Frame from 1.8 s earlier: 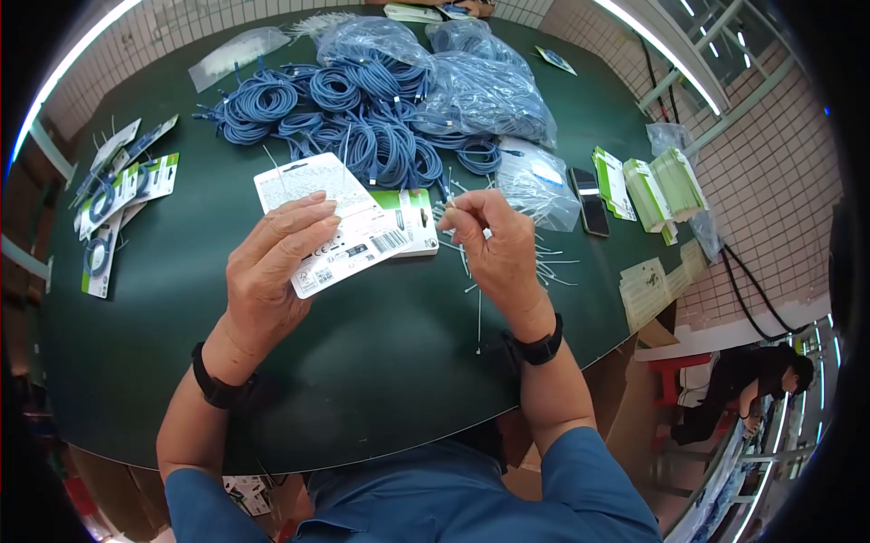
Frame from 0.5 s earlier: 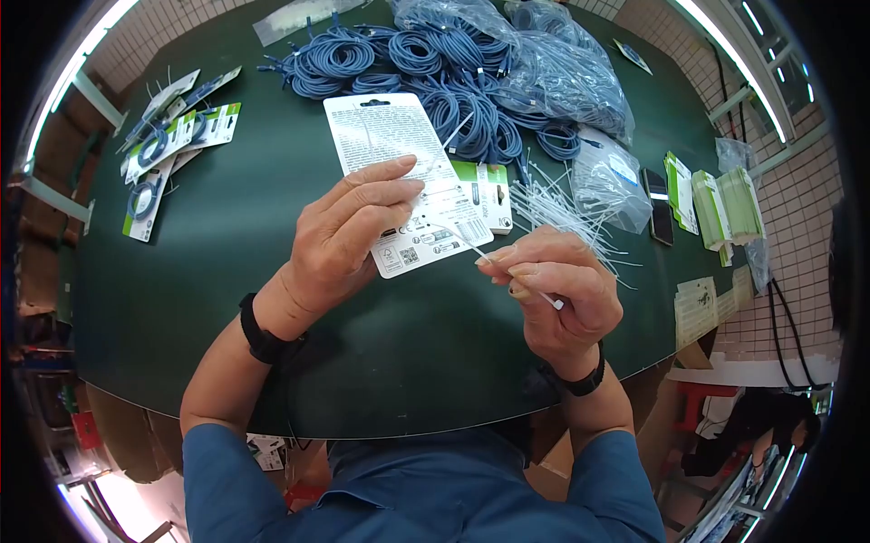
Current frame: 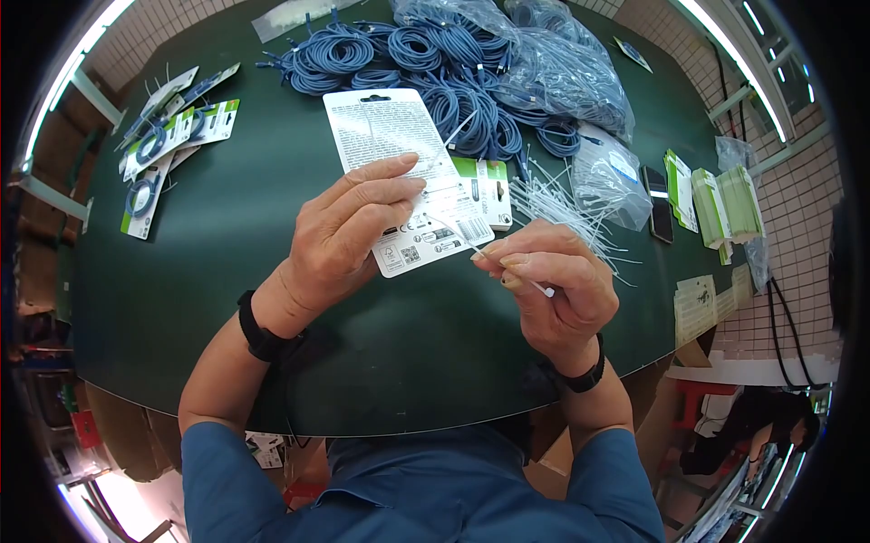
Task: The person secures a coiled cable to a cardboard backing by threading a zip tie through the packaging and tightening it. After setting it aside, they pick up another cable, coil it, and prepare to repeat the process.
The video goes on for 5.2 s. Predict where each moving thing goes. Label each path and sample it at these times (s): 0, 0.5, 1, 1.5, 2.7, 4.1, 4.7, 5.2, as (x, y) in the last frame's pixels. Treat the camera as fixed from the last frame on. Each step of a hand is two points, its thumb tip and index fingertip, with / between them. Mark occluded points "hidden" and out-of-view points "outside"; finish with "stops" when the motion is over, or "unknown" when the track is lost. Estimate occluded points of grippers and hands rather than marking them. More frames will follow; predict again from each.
packaging card with coiled blue cable: (405, 182) (414, 199) (440, 298) (428, 247) (451, 267) (450, 272) (443, 272) (450, 268)
white zip tie: (495, 261) (488, 271) (489, 311) (433, 273) (476, 279) (463, 278) (467, 245) (485, 253)
left hand: (411, 222)/(400, 213) (420, 246)/(417, 234) (462, 320)/(466, 312) (403, 201)/(415, 180) (448, 254)/(451, 213) (442, 249)/(445, 212) stops
right hand: (499, 274)/(512, 263) (472, 271)/(481, 260) (493, 317)/(492, 297) (502, 246)/(523, 215) (475, 257)/(478, 258) (457, 274)/(476, 280) (473, 235)/(471, 225) (473, 268)/(460, 266)

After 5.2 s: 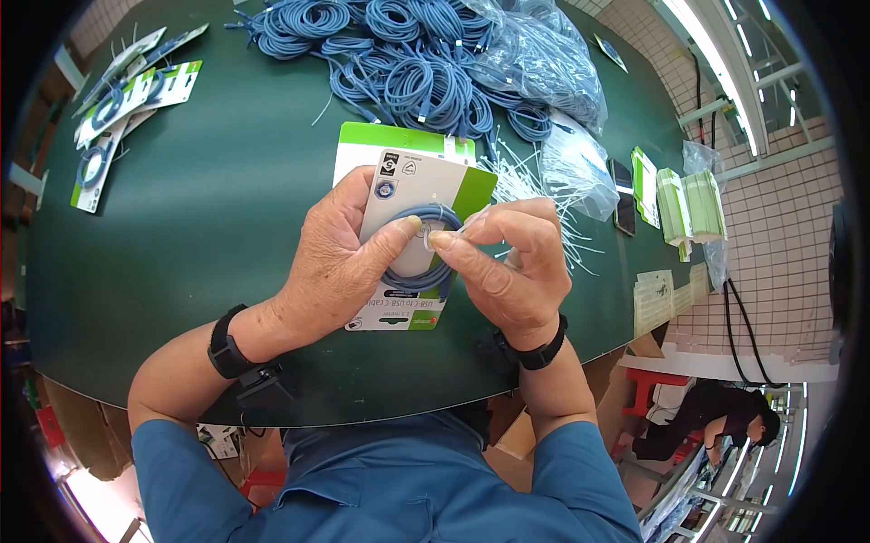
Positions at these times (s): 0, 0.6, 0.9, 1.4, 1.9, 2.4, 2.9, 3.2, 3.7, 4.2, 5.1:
packaging card with coiled blue cable: (419, 246) (418, 245) (418, 244) (422, 248) (429, 257) (437, 268) (439, 279) (441, 281) (417, 290) (390, 243) (436, 223)
white zip tie: (459, 231) (440, 236) (441, 240) (441, 253) (448, 243) (448, 250) (457, 266) (452, 237) (435, 233) hidden hidden
right hand: (444, 246)/(435, 243) (449, 231)/(449, 221) (447, 221)/(445, 215) (449, 224)/(448, 219) (455, 225)/(447, 214) (504, 170)/(494, 170) (462, 217)/(453, 220) (456, 203)/(460, 206) (452, 195)/(462, 201) (426, 210)/(411, 189) (460, 188)/(437, 178)

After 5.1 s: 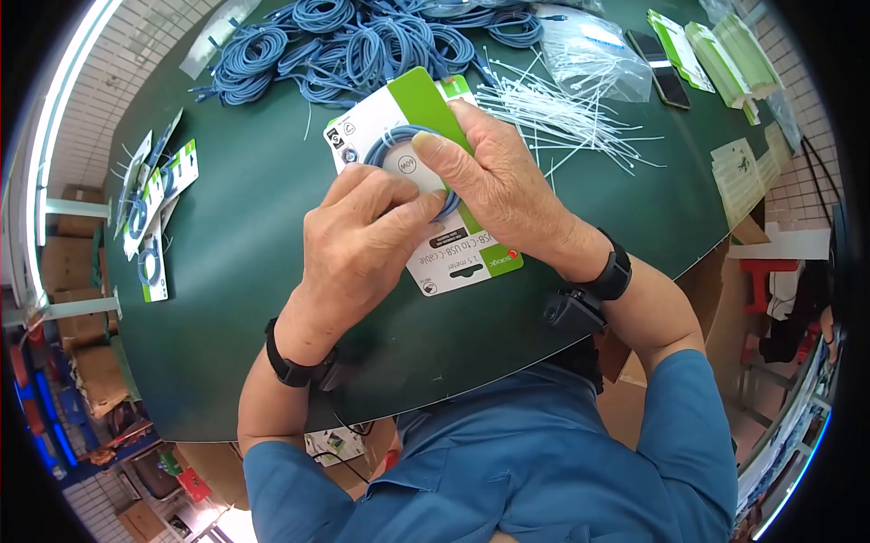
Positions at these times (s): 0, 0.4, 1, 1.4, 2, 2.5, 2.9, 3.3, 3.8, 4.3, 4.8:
packaging card with coiled blue cable: (421, 183) (429, 189) (423, 175) (430, 159) (408, 177) (151, 152) (156, 197) stops
coiled blue cable: hidden hidden hidden hidden hidden hidden hidden hidden (314, 53) (405, 157) (402, 160)
left hand: (428, 226)/(437, 202) (436, 224)/(434, 203) (421, 213)/(402, 189) (402, 191)/(404, 163) (371, 216)/(379, 193) (129, 193)/(139, 183) (242, 173)/(246, 161) (362, 58)/(352, 52) (321, 55)/(326, 63) (390, 194)/(407, 184) (395, 202)/(409, 187)
right hand: (418, 139)/(407, 136) (414, 144)/(407, 142) (412, 134)/(411, 129) (448, 110)/(426, 98) (428, 141)/(408, 129) (419, 148)/(405, 154) (434, 126)/(423, 130) (462, 89)/(452, 94) (451, 106)/(443, 114) (450, 109)/(419, 171) (446, 116)/(423, 177)

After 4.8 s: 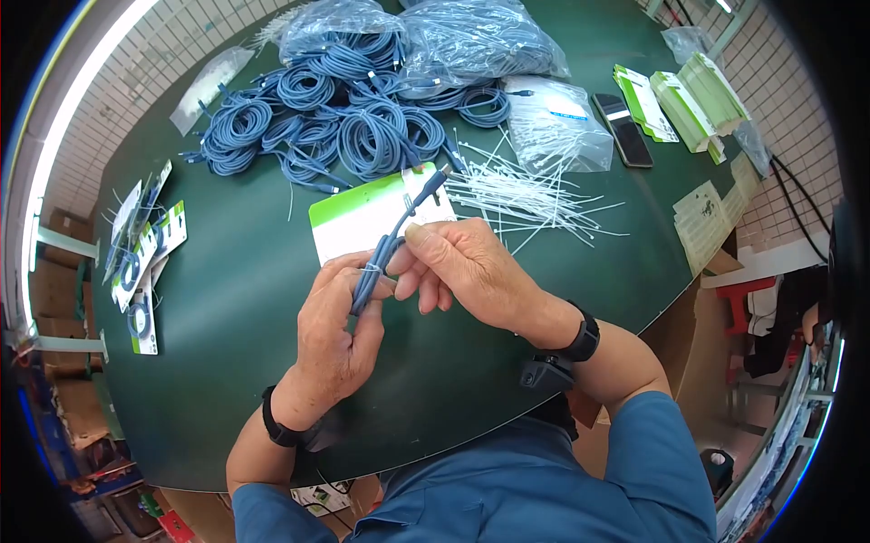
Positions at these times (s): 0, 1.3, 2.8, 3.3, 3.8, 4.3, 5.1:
coiled blue cable: (377, 263) (375, 257) (350, 265) (348, 269) (346, 301) (343, 293) (356, 301)
left hand: (372, 298)/(383, 287) (385, 318)/(388, 249) (290, 272)/(345, 286) (257, 247)/(326, 223) (306, 252)/(347, 253) (320, 257)/(340, 239) (352, 269)/(355, 269)
right hand: (414, 226)/(395, 276) (379, 319)/(375, 290) (390, 257)/(368, 254) (404, 242)/(356, 253) (369, 286)/(372, 316) (377, 264)/(363, 294) (367, 282)/(346, 263)

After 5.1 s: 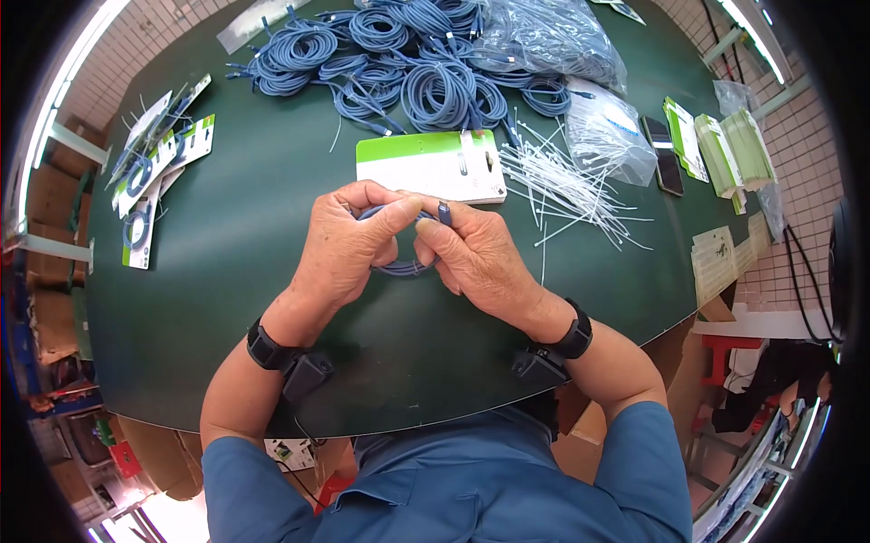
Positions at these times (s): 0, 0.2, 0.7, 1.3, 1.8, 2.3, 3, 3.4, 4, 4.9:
coiled blue cable: (401, 240) (402, 245) (417, 214) (399, 238) (394, 234) (400, 248) (418, 234) (421, 228) stops
left hand: (408, 205)/(407, 207) (411, 209)/(409, 212) (359, 171)/(408, 171) (375, 178)/(409, 197) (405, 208)/(402, 215) (420, 233)/(403, 245) (418, 216)/(429, 199) (425, 213)/(429, 180) (410, 213)/(414, 186) (405, 205)/(419, 195)
right hand: (421, 221)/(398, 199) (420, 227)/(406, 232) (451, 188)/(429, 199) (420, 227)/(419, 258) (423, 225)/(398, 213) (415, 249)/(401, 239) (438, 206)/(438, 243) (440, 194)/(434, 228) (428, 224)/(430, 239) (440, 208)/(429, 204)

